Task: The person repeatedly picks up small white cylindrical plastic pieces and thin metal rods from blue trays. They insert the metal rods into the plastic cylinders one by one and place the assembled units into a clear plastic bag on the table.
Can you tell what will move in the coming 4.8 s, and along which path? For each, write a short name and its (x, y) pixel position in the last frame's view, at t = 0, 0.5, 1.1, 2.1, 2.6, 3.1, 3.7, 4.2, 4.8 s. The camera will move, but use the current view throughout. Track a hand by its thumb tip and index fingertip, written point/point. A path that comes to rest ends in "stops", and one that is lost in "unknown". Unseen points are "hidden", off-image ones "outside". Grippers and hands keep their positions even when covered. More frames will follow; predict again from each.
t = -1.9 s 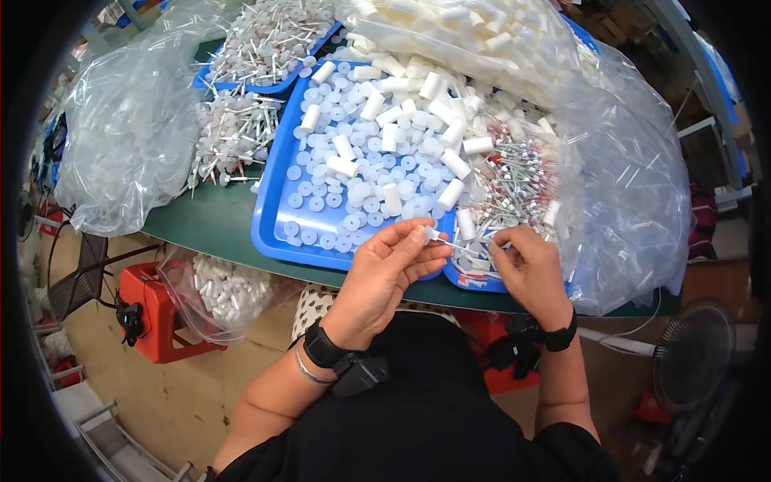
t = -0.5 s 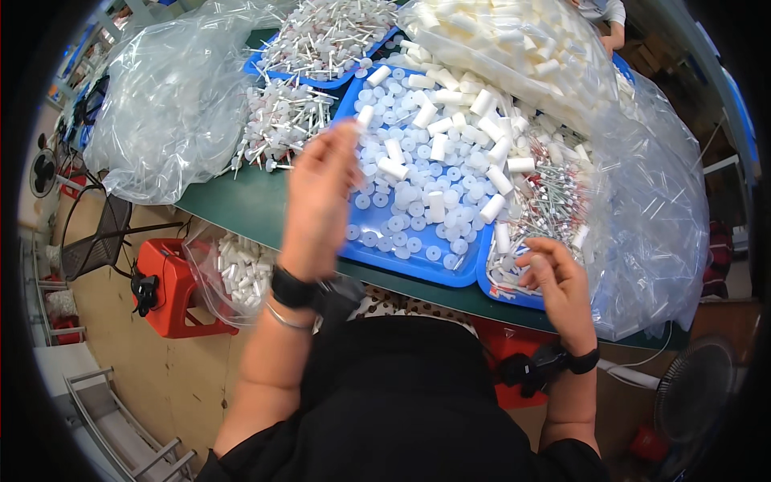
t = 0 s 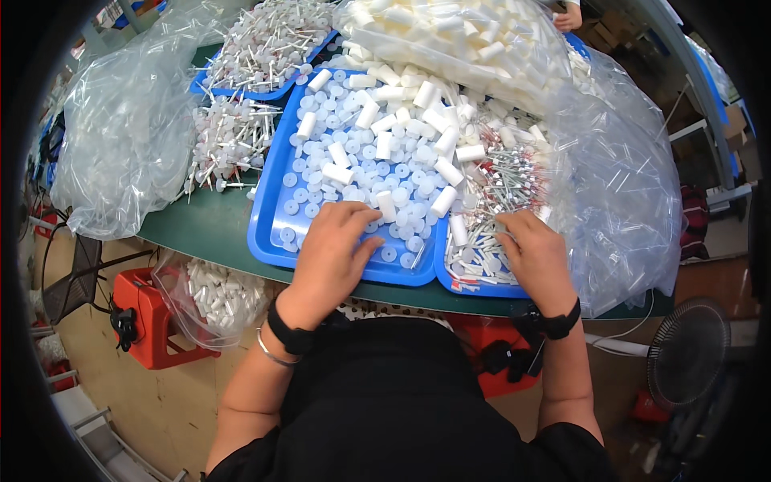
white plastic cylinder: (387, 206) (388, 205) (391, 222) stops
translucent round plastic cap: hidden hidden (426, 255) (430, 253) (446, 262) (447, 261) (429, 248) (421, 239) (439, 253)
thin metal rod with white tip: hidden hidden (459, 267) (463, 272) (456, 265) (452, 264) (445, 263) (445, 252) (450, 260)
left hand: (374, 239)/(378, 216) (381, 233)/(385, 218) (415, 245)/(435, 241) (424, 254)/(433, 241) (433, 262)/(448, 256) (437, 258)/(452, 255) (417, 242)/(434, 243) (412, 236)/(426, 231) (429, 254)/(443, 250)
right hand: (503, 233)/(505, 225) (501, 235)/(506, 229) (467, 279)/(472, 272) (471, 276)/(476, 269) (454, 278)/(456, 275) (451, 275)/(454, 276) (484, 252)/(485, 250) (476, 267)/(476, 256) (467, 257)/(453, 266)

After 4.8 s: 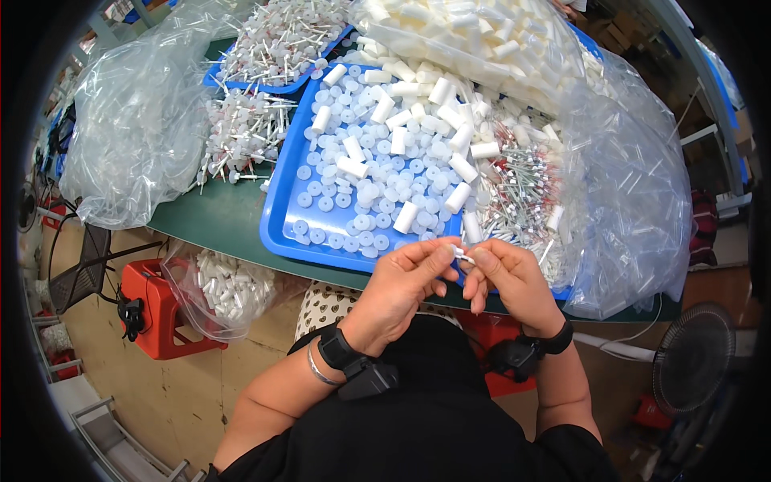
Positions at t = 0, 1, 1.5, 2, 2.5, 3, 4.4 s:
thin metal rod with white tip: hidden hidden (548, 232) (534, 244) (534, 246) (542, 243) (495, 253)
left hand: (443, 250)/(457, 246) (393, 231)/(394, 217) (389, 249)/(388, 233) (412, 234)/(407, 223) (416, 228)/(414, 225) (281, 296)/(277, 290) (422, 248)/(447, 243)
right hand: (481, 253)/(466, 262) (516, 228)/(521, 227) (544, 236)/(545, 229) (530, 249)/(530, 242) (530, 250)/(529, 244) (537, 247)/(536, 241) (495, 256)/(493, 248)

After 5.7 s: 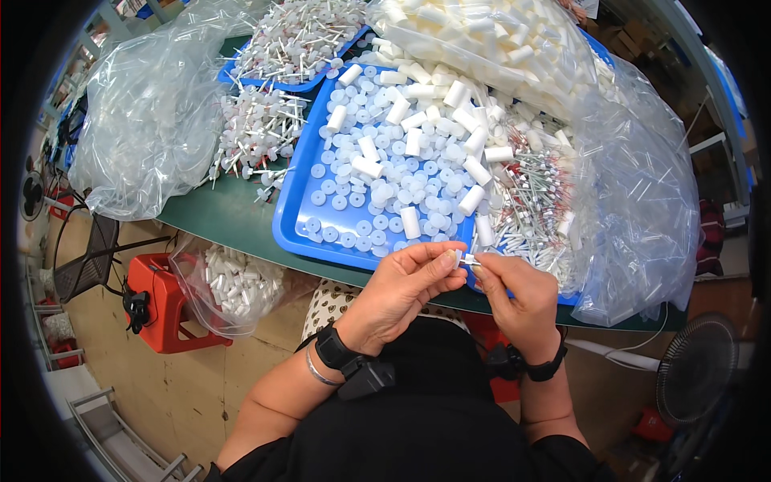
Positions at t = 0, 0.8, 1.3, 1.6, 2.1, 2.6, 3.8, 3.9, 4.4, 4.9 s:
thin metal rod with white tip: (475, 261) (467, 257) (470, 254) (473, 251) (478, 258) (309, 150) hidden hidden hidden hidden
translucent round plastic cap: (459, 258) (452, 241) (444, 240) (447, 238) (464, 250) (293, 144) hidden hidden hidden hidden
thin metal rod with white tip: hidden hidden hidden hidden hidden hidden (540, 242) (537, 242) (532, 245) (509, 248)
left hand: (447, 255)/(460, 246) (437, 238)/(455, 236) (432, 235)/(448, 230) (437, 235)/(451, 230) (457, 254)/(468, 242) (289, 148)/(289, 132) (428, 234)/(423, 222) (430, 234)/(426, 222) (428, 229)/(429, 214) (438, 237)/(463, 246)
right hand: (482, 271)/(485, 261) (508, 266)/(504, 249) (498, 267)/(503, 262) (502, 268)/(507, 263) (489, 267)/(490, 266) (521, 250)/(516, 237) (559, 238)/(550, 232) (557, 237)/(546, 232) (550, 241)/(541, 233) (534, 243)/(523, 237)

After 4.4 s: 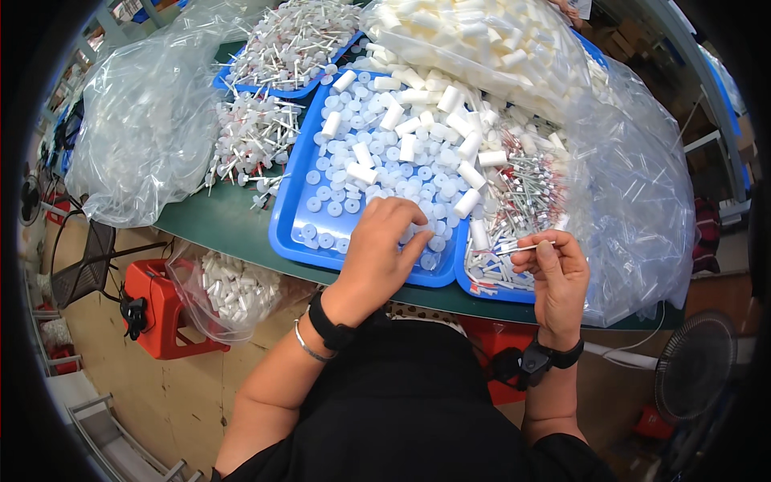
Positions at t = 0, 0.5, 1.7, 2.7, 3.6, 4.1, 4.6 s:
thin metal rod with white tip: (526, 248) (504, 252) (502, 256) (454, 253) (471, 253) (469, 252) (467, 262)
translucent round plastic cap: hidden (446, 255) (450, 251) (434, 235) (447, 238) (443, 238) (459, 255)
left hand: (424, 234)/(424, 219) (433, 242)/(458, 251) (442, 252)/(457, 244) (422, 233)/(438, 229) (434, 235)/(446, 229) (433, 237)/(445, 229) (448, 255)/(457, 241)
right hand: (545, 244)/(535, 236) (529, 247)/(518, 240) (504, 260)/(507, 252) (527, 251)/(521, 239) (503, 265)/(504, 255) (495, 268)/(496, 259) (480, 269)/(469, 261)

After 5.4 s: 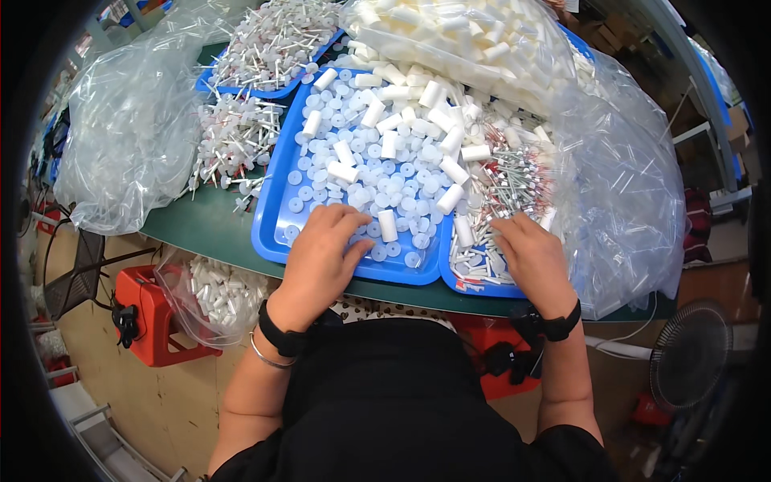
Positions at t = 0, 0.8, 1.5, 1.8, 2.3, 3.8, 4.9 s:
thin metal rod with white tip: hidden (507, 222) (462, 262) (465, 259) (451, 258) (454, 251) (290, 141)
translucent round plastic cap: hidden hidden (421, 246) (429, 249) (443, 255) (429, 236) (280, 135)
left hand: (368, 244)/(368, 222) (376, 242)/(372, 230) (408, 234)/(431, 234) (421, 246)/(434, 238) (431, 253)/(446, 247) (416, 232)/(429, 227) (269, 142)/(278, 130)
right hand: (503, 240)/(499, 229) (510, 232)/(511, 216) (463, 274)/(470, 268) (469, 268)/(476, 264) (456, 269)/(459, 262) (481, 267)/(483, 257) (502, 248)/(495, 229)

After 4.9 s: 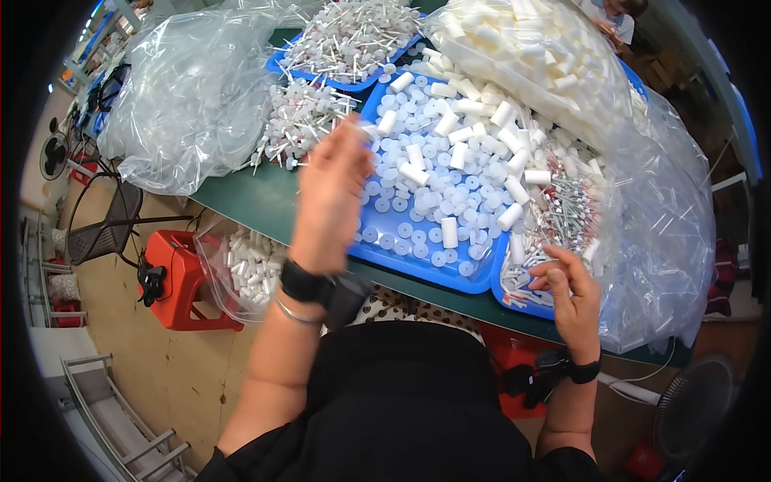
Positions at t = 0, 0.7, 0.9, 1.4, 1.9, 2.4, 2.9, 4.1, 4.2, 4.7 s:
left hand: (353, 131)/(359, 121) (424, 249)/(430, 234) (423, 247)/(425, 234) (417, 224)/(417, 214) (466, 239)/(477, 234) (473, 243)/(487, 244) (476, 243)/(488, 242) (478, 252)/(489, 247) stops
right hand: (551, 269)/(547, 249) (548, 263)/(556, 266) (553, 263)/(557, 266) (558, 271)/(563, 269) (512, 283)/(514, 280) (520, 285)/(525, 281) (522, 286)/(527, 281) (524, 289)/(528, 281) (524, 288)/(530, 282) (519, 289)/(525, 286)

